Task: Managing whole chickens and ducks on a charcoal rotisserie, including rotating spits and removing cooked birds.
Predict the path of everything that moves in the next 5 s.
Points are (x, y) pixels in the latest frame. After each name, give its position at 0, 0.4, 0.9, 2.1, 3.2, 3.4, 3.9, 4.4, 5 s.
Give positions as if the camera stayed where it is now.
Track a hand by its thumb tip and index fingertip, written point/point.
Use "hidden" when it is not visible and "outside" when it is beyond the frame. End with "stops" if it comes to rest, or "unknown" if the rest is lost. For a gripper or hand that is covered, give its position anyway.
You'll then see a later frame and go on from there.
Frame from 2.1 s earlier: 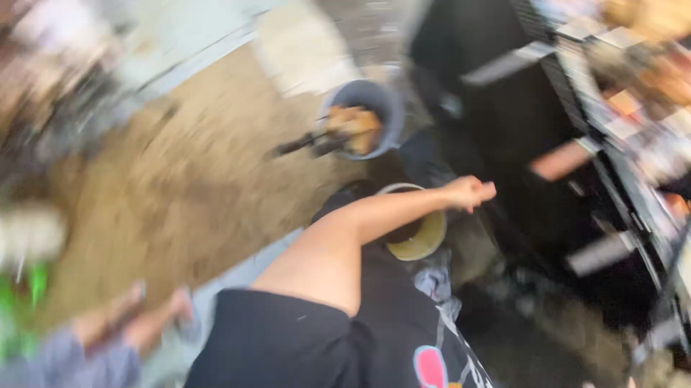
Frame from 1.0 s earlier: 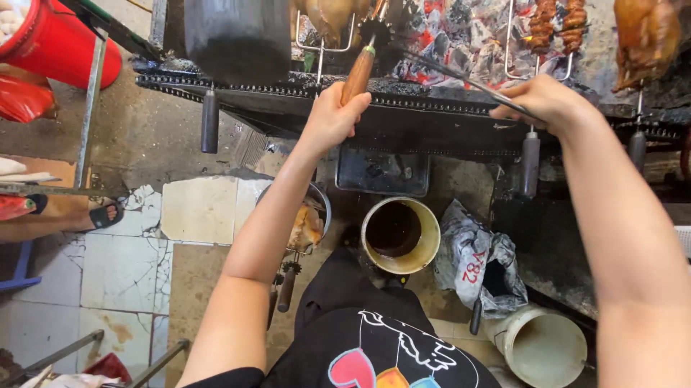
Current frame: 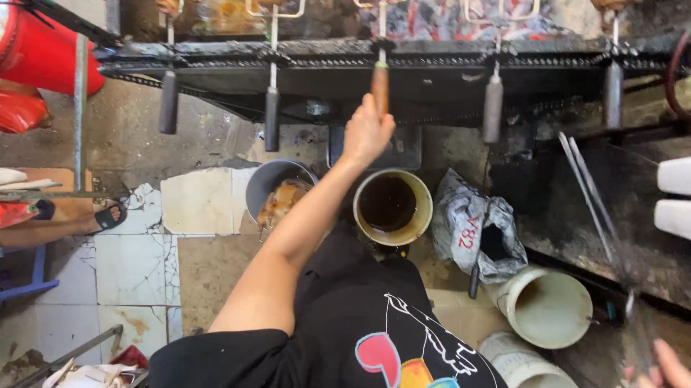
roast bird on wooden-handled spit: (381, 54) (355, 86) outside stops
long metal tongs: (497, 197) (545, 294) (526, 250) hidden hidden hidden hidden (504, 219) (504, 219)
spit of small meat pieces: (497, 59) (497, 59) hidden (474, 18) outside outside outside hidden hidden
left hand: (390, 115)/(372, 100) (392, 131)/(374, 93) (316, 287)/(304, 270) (394, 228)/(397, 224) outside outside outside outside (247, 237)/(238, 227)

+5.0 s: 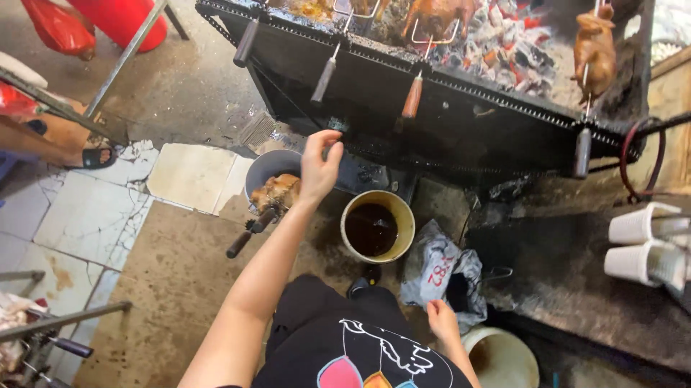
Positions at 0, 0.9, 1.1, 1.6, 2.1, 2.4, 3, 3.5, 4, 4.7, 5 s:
glazed duck on dark-handled spit: (248, 39) outside outside outside (498, 97) (644, 226) (602, 90) (559, 94) (481, 142) (556, 22) (547, 11)
left hand: (337, 147)/(333, 136) (240, 147)/(250, 148) (236, 120)/(249, 122) (316, 6)/(328, 11) (431, 309)/(434, 309) outside (436, 286)/(463, 268) (419, 214)/(429, 262) (323, 177)/(325, 193) (301, 200)/(298, 206) (330, 214)/(326, 218)
right hand: (428, 302)/(430, 302) (214, 39)/(246, 34) (219, 34)/(245, 27) outside (428, 279)/(429, 268) (464, 375)/(466, 360) (450, 263)/(458, 261) (446, 225)/(469, 228) (423, 251)/(429, 254) (484, 141)/(488, 147) (502, 97)/(503, 101)

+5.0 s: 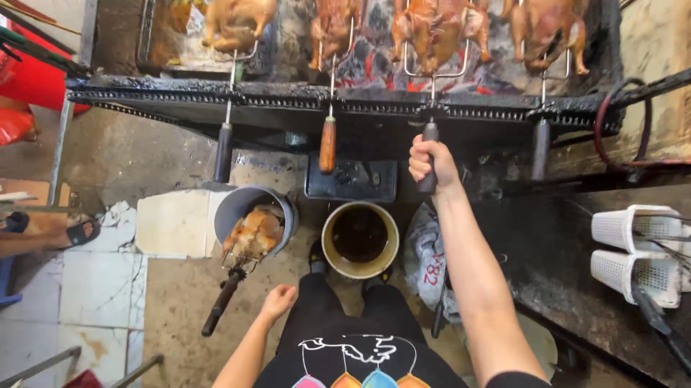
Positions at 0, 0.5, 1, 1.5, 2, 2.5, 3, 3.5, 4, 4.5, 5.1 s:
long metal tongs: (499, 259) (499, 259) (499, 259) (499, 259) (499, 259) (499, 259) (475, 283) (462, 291) (446, 283) (460, 296) (462, 291)
glazed duck on dark-handled spit: (437, 32) (449, 62) (405, 118) stops
left hand: (295, 287)/(294, 289) (306, 283)/(304, 282) (306, 276)/(304, 274) (307, 267)/(302, 264) (313, 303)/(300, 278) (324, 318)/(314, 282) (329, 311)/(319, 277) (322, 309)/(315, 277) (322, 299)/(313, 278) (412, 257)/(409, 247) (412, 266)/(410, 257)
right hand: (420, 147)/(422, 150) (446, 135)/(434, 144) (432, 273)/(429, 287) (427, 312)/(424, 322) (440, 317)/(441, 314) (503, 271)/(486, 253) (476, 295)/(480, 284) (456, 312)/(468, 317) (445, 299)/(449, 302) (465, 303)/(469, 305) (459, 313)/(465, 314)

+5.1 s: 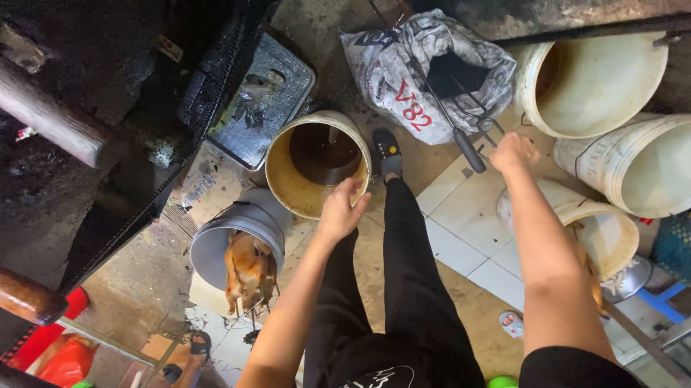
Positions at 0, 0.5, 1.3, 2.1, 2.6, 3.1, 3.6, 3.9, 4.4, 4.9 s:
roast bird on wooden-handled spit: (30, 296) (30, 296) (30, 296) (30, 296) (30, 296) (30, 296) (30, 296) (30, 296) (30, 296) outside
long metal tongs: (482, 114) (480, 121) (473, 127) (475, 137) (463, 136) (480, 156) (470, 130) (474, 157) (418, 148) (274, 125)
long black charcoal log: hidden hidden hidden hidden hidden (475, 80) (449, 71) (456, 117) (251, 228) outside
left hand: (369, 197)/(360, 184) (374, 206)/(367, 192) (339, 258)/(326, 243) (340, 245)/(329, 232) (343, 243)/(336, 231) (344, 239)/(338, 229) (347, 236)/(341, 227) (331, 250)/(325, 239) (243, 242)/(259, 235) (38, 269)/(74, 240)
right hand: (494, 153)/(503, 145) (491, 160)/(505, 138) (490, 135)/(489, 135) (502, 178)/(512, 153) (472, 171)/(481, 159) (480, 194)/(495, 180) (464, 169)/(486, 160) (480, 199)/(494, 195) unknown

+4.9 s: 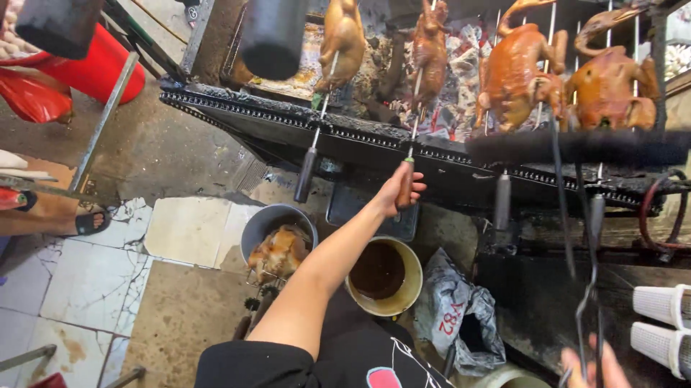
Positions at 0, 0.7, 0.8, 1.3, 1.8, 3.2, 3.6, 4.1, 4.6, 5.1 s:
roast bird on wooden-handled spit: (429, 59) outside outside outside outside (385, 150) stops
long metal tongs: (583, 269) (445, 84) (429, 56) (392, 70) (425, 62) (567, 256) (591, 203) (561, 169) (604, 255) outside
long black charcoal log: (572, 149) outside outside outside outside hidden hidden hidden hidden hidden
left hand: (398, 160)/(421, 174) (341, 3)/(337, 11) outside outside/(351, 8) (361, 21)/(355, 31) (392, 183)/(378, 154) (319, 257)/(312, 254) (312, 258)/(307, 257) (309, 257)/(302, 255) (364, 268)/(360, 259)
right hand: (568, 356)/(590, 350) (459, 114)/(464, 107) (444, 81)/(455, 78) (390, 72)/(415, 64) (427, 74)/(449, 65) (567, 343)/(590, 318) (619, 266)/(636, 241) (580, 181)/(582, 168) (615, 343)/(640, 321) outside

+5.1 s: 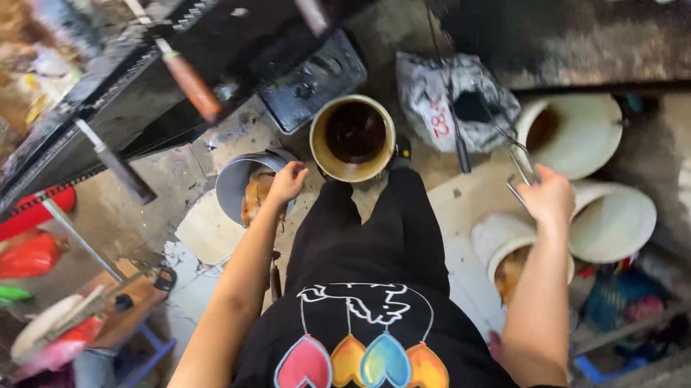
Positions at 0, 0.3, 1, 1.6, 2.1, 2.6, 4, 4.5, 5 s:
long metal tongs: (512, 142) (504, 137) (493, 132) (498, 116) (505, 108) (510, 167) outside (526, 157) (504, 123)
black charcoal piece: hidden hidden hidden hidden (481, 88) (479, 110) hidden hidden hidden
left hand: (308, 172)/(302, 167) (322, 188)/(319, 180) (341, 226)/(339, 217) (352, 227)/(354, 221) (351, 225)/(352, 222) (358, 213)/(358, 205) (269, 205)/(265, 197) (272, 183)/(270, 178) (356, 201)/(351, 191)
right hand: (522, 186)/(539, 166) (511, 172)/(519, 167) (494, 148)/(504, 148) (515, 117)/(520, 120) (512, 120)/(515, 119) (523, 207)/(539, 186) outside (534, 195)/(554, 173) (502, 139)/(520, 136)

